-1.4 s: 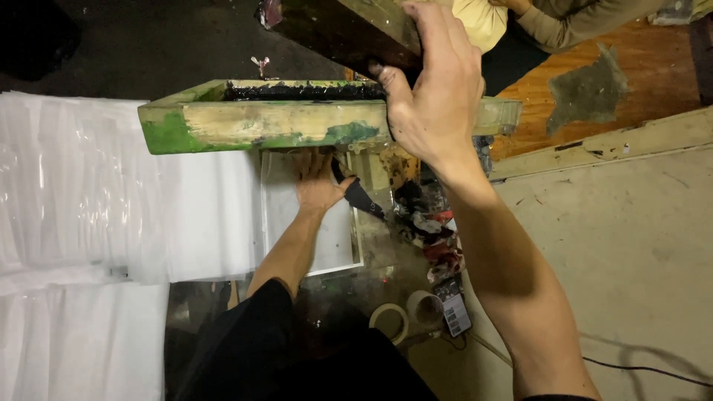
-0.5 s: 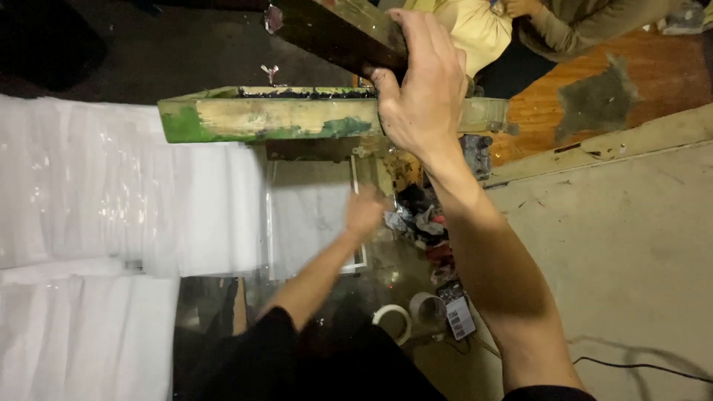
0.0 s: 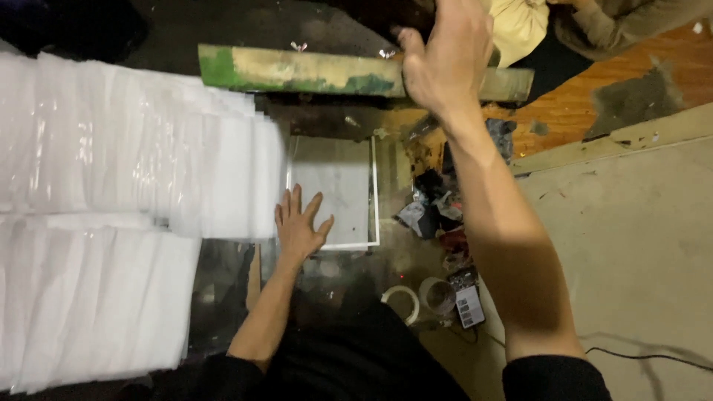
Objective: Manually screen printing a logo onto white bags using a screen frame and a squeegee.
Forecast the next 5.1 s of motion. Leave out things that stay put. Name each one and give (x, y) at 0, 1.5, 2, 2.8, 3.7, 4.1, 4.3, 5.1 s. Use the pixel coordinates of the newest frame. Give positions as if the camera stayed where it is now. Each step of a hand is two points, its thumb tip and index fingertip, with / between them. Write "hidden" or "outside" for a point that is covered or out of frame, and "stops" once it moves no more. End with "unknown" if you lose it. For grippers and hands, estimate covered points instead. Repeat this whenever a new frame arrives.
wooden screen printing frame: (362, 76) (324, 177) (325, 177) (323, 172) (334, 154) (358, 116) (362, 109) (369, 95)
wooden squeegee: (390, 13) (342, 152) (342, 229) (344, 236) (386, 172) (409, 54) (405, 30) (405, 14)
white plastic bag: (331, 192) hidden hidden hidden (323, 241) (328, 197) (214, 237) outside
left hand: (333, 216)/(323, 192) (294, 270)/(274, 252) (288, 276)/(266, 278) (288, 276)/(265, 279) (284, 224)/(270, 214) (289, 198)/(286, 205) (183, 254)/(185, 256) (261, 204)/(260, 184)
right hand: (403, 29)/outside (348, 163)/(342, 154) (343, 234)/(341, 209) (346, 248)/(342, 226) (400, 197)/(405, 166) (429, 104)/(437, 55) (429, 81)/(440, 24) (429, 59)/(447, 3)

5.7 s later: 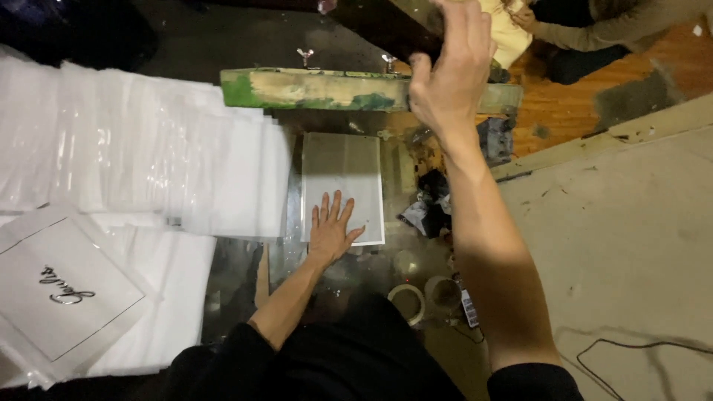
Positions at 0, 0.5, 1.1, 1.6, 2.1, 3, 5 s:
wooden screen printing frame: (368, 92) (364, 91) (333, 173) (330, 177) (326, 174) (349, 163) (368, 83)
wooden squeegee: (396, 28) (410, 37) (355, 206) (345, 145) (350, 230) (379, 199) (410, 29)
white plastic bag: (341, 189) (336, 192) hidden hidden hidden hidden (50, 334)
left hand: (363, 228)/(351, 199) (362, 227)/(349, 199) (301, 270)/(283, 250) (297, 270)/(281, 260) (292, 271)/(272, 276) (301, 239)/(276, 226) (358, 226)/(350, 203)
right hand: (420, 60)/(433, 4) (416, 54)/outside (363, 213)/(356, 193) (347, 160)/(343, 136) (355, 247)/(348, 220) (392, 212)/(387, 186) (409, 32)/(440, 13)

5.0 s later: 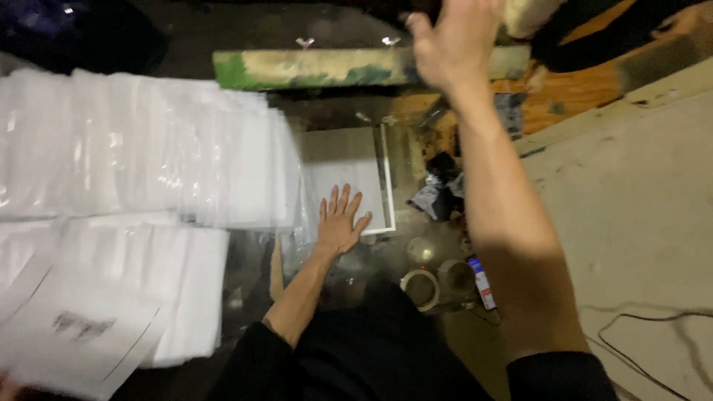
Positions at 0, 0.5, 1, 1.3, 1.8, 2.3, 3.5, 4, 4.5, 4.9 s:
wooden screen printing frame: (368, 68) (364, 72) (361, 96) (342, 160) (336, 164) (330, 160) (350, 85) (351, 59) (353, 35) (373, 50)
wooden squeegee: (407, 9) (398, 3) (390, 31) (361, 191) (352, 172) (357, 222) (384, 6) outside outside outside
white plastic bag: (338, 182) (347, 178) (344, 180) hidden hidden hidden (344, 180) (130, 266) (145, 286) (145, 286)
white plastic bag: hidden hidden hidden hidden hidden hidden hidden hidden (257, 179) (326, 179)
left hand: (368, 215)/(359, 193) (374, 214)/(365, 187) (365, 211)/(353, 188) (313, 256)/(294, 244) (309, 258)/(293, 258) (299, 260)/(283, 263) (305, 206)/(305, 213) (85, 317)/(89, 328) (272, 207)/(256, 184) (342, 209)/(332, 187)
right hand: (406, 12)/outside (407, 23)/outside (415, 67)/(421, 11) (369, 199)/(357, 182) (354, 188)/(348, 164) (363, 231)/(352, 214) (412, 55)/outside unknown

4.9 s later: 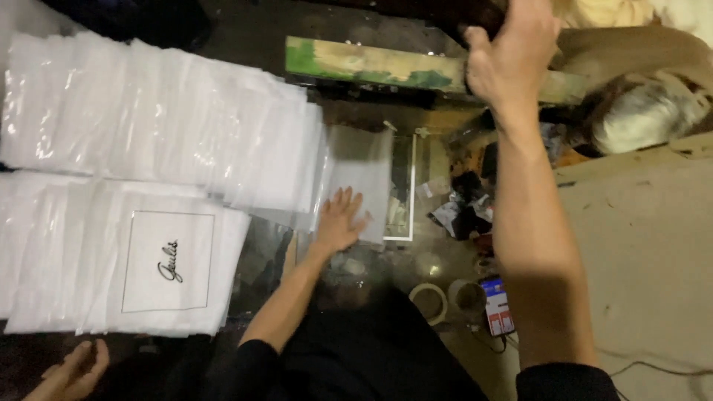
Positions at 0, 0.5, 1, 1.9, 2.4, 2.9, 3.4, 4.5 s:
wooden screen printing frame: (429, 70) (423, 73) (393, 131) (366, 164) (362, 159) (372, 168) (407, 110) (421, 91)
wooden squeegee: (468, 13) (474, 24) (419, 138) (383, 218) (381, 146) (391, 224) (457, 65) (455, 18)
white plastic bag: (354, 184) (374, 180) (370, 218) hidden hidden hidden (365, 187) (155, 260)
left hand: (366, 215)/(358, 192) (396, 220)/(377, 190) (360, 237)/(338, 211) (327, 256)/(309, 251) (319, 255)/(297, 239) (328, 246)/(307, 241) (327, 206)/(325, 212) (339, 205)/(342, 188)
right hand: (467, 30)/outside (466, 32)/(491, 12) (439, 156)/(438, 130) (383, 230)/(381, 206) (385, 155)/(378, 138) (400, 232)/(393, 211) (472, 99)/(473, 56) (478, 62)/(488, 9)

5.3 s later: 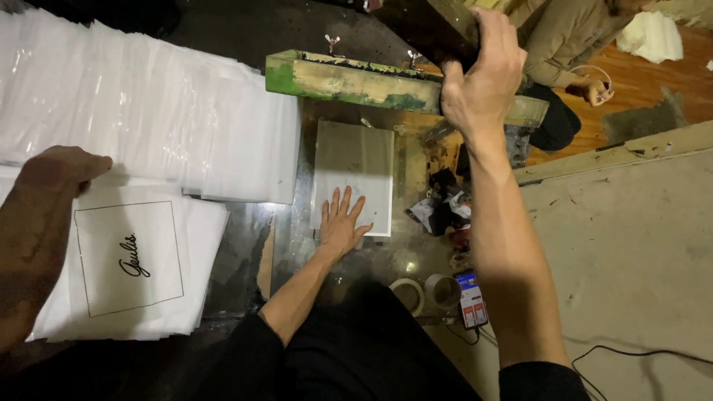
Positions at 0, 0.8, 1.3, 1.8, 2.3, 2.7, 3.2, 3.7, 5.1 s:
wooden screen printing frame: (401, 89) (344, 170) (347, 164) (349, 162) (364, 147) (390, 103) (389, 74) (381, 85) (385, 113)
wooden squeegee: (440, 28) (362, 115) (365, 211) (360, 107) (399, 176) (440, 56) (443, 14) (444, 19) (410, 91)
white plastic bag: (353, 178) hidden hidden hidden (346, 231) (348, 181) (56, 225) outside outside
left hand: (370, 226)/(362, 197) (301, 249)/(286, 256) (301, 253)/(280, 256) (296, 258)/(280, 247) (310, 213)/(293, 196) (308, 202)/(305, 208) (14, 280)/(18, 287) (194, 184)/(170, 163) (362, 204)/(342, 183)
right hand: (455, 68)/(469, 19) (359, 130)/(357, 103) (366, 228)/(364, 200) (364, 119)/(359, 102) (421, 200)/(414, 171) (454, 100)/(464, 48) (482, 68)/(481, 60) (467, 63)/(473, 9) (435, 122)/(441, 83)

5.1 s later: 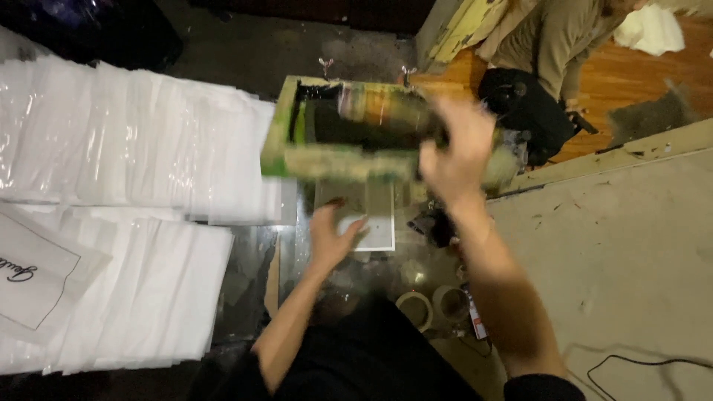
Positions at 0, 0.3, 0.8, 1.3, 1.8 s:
wooden screen printing frame: (381, 136) (352, 177) (348, 171) (345, 175) (349, 178)
wooden squeegee: (403, 114) (370, 185) (361, 182) (361, 239) (355, 99)
left hand: (366, 221)/(344, 200) (318, 269)/(293, 244) (310, 269)/(294, 256) (306, 268)/(283, 265) (304, 272)/(289, 277)
right hand: (430, 141)/(433, 105) (371, 194)/(362, 180) (365, 188)/(358, 173) (367, 247)/(358, 231) (356, 113)/(353, 92)

